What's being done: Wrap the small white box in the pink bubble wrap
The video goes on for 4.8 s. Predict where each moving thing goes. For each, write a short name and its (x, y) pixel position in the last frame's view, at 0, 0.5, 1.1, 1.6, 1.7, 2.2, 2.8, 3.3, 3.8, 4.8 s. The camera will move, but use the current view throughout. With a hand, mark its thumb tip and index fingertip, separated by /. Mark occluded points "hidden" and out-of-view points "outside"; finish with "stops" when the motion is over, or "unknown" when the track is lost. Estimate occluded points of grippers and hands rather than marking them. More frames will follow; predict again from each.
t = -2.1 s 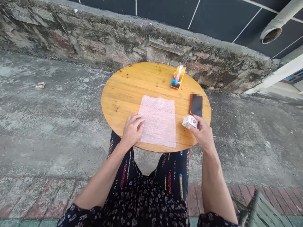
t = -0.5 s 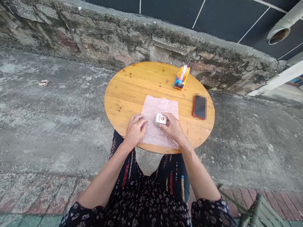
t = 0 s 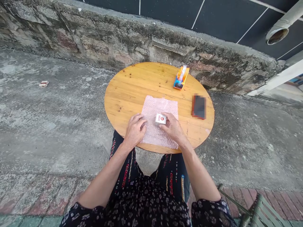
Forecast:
pink bubble wrap sheet: (160, 122) (160, 122) (160, 121) (161, 118) (161, 116) (162, 113) (162, 113) (161, 120) (161, 120) (162, 113)
left hand: (144, 125)/(148, 122) (144, 125)/(148, 122) (153, 140)/(153, 131) (152, 131)/(155, 131) (153, 129)/(155, 130) (155, 118)/(156, 118) (153, 119)/(154, 120) (151, 133)/(155, 134) (151, 134)/(154, 135) (157, 116)/(157, 117)
right hand: (161, 125)/(160, 113) (167, 146)/(164, 142) (167, 143)/(164, 144) (168, 138)/(168, 133) (167, 137)/(169, 130) (173, 122)/(173, 122) (175, 121)/(174, 124) (163, 125)/(161, 114) (164, 123)/(159, 112) (173, 118)/(172, 114)

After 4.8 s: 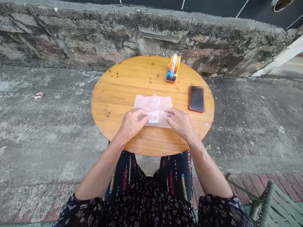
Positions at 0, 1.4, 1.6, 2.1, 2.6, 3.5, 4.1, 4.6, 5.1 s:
left hand: (147, 117)/(148, 118) (149, 120)/(148, 119) (149, 119)/(149, 116) (141, 117)/(141, 114) (132, 135)/(131, 131) (145, 123)/(142, 123) (145, 123)/(137, 113) (144, 121)/(142, 122) (146, 120)/(145, 119)
right hand: (166, 117)/(164, 113) (167, 126)/(163, 122) (156, 131)/(151, 125) (155, 130)/(150, 123) (156, 129)/(150, 124) (156, 129)/(151, 125) stops

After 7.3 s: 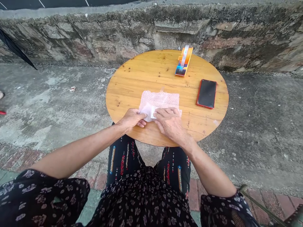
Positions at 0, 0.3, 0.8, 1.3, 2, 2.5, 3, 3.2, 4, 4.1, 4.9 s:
left hand: (148, 116)/(147, 116) (149, 114)/(147, 116) (151, 111)/(150, 112) (153, 112)/(153, 114) (152, 112)/(152, 113) (153, 113)/(154, 114) (156, 116)/(158, 118) (155, 117)/(158, 118) (149, 114)/(154, 113) (152, 114)/(156, 113) (155, 116)/(159, 116)
right hand: (157, 120)/(154, 117) (157, 120)/(154, 117) (157, 120)/(154, 117) (158, 119)/(154, 116) (160, 118)/(154, 113) (160, 117)/(155, 111) (159, 118)/(156, 102) (159, 117)/(156, 103) (157, 119)/(156, 114) (157, 119)/(156, 114) (186, 121)/(188, 120)

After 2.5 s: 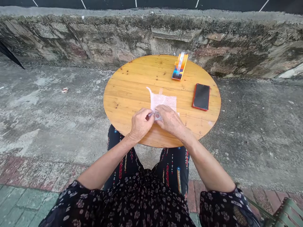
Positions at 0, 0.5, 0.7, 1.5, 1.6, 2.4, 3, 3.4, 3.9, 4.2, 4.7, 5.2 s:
left hand: (152, 115)/(153, 116) (155, 117)/(157, 120) (154, 118)/(157, 119) (148, 116)/(153, 115) (151, 116)/(155, 115) (154, 118)/(158, 117) (154, 117)/(158, 117) (154, 117)/(157, 118) (154, 117)/(159, 116) (154, 119)/(161, 118) (156, 119)/(160, 120) (153, 117)/(158, 112)
right hand: (158, 118)/(154, 113) (158, 120)/(155, 105) (158, 119)/(155, 105) (156, 121)/(155, 116) (156, 120)/(155, 116) (184, 122)/(185, 122) (170, 118)/(176, 123) (173, 121)/(175, 124) (172, 122)/(175, 126) (171, 123)/(174, 127) (166, 115)/(169, 120) (160, 112)/(160, 117)

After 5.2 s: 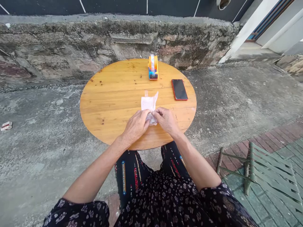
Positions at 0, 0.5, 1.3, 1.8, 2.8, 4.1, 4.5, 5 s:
left hand: (147, 119)/(150, 113) (148, 120)/(149, 113) (151, 119)/(148, 120) (148, 119)/(148, 117) (148, 119)/(151, 115) stops
right hand: (153, 113)/(153, 117) (155, 118)/(149, 121) (154, 120)/(149, 120) (157, 114)/(152, 112) (151, 110)/(149, 112) (156, 108)/(149, 111) (152, 118)/(149, 111) (150, 125)/(148, 111)

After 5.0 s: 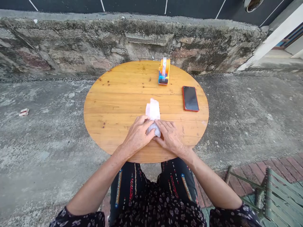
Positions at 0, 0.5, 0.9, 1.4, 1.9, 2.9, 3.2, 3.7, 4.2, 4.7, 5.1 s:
pink bubble wrap sheet: (153, 119) (153, 119) (153, 122) (152, 123) (152, 122) (152, 121) (152, 120) (152, 119) (152, 118) (151, 120) (151, 126)
left hand: (151, 128)/(155, 124) (151, 129)/(156, 124) (151, 131)/(154, 127) (151, 125)/(153, 127) (151, 122)/(153, 124) (150, 133)/(155, 121) (151, 131)/(155, 122) (151, 123)/(153, 118) (151, 113)/(149, 117) (149, 114)/(148, 120) (148, 126)/(147, 118)
right hand: (153, 137)/(153, 121) (153, 134)/(153, 121) (152, 136)/(152, 126) (153, 135)/(150, 127) (151, 131)/(153, 130) (153, 128)/(152, 127) (154, 132)/(152, 122) (154, 125)/(152, 118) unknown

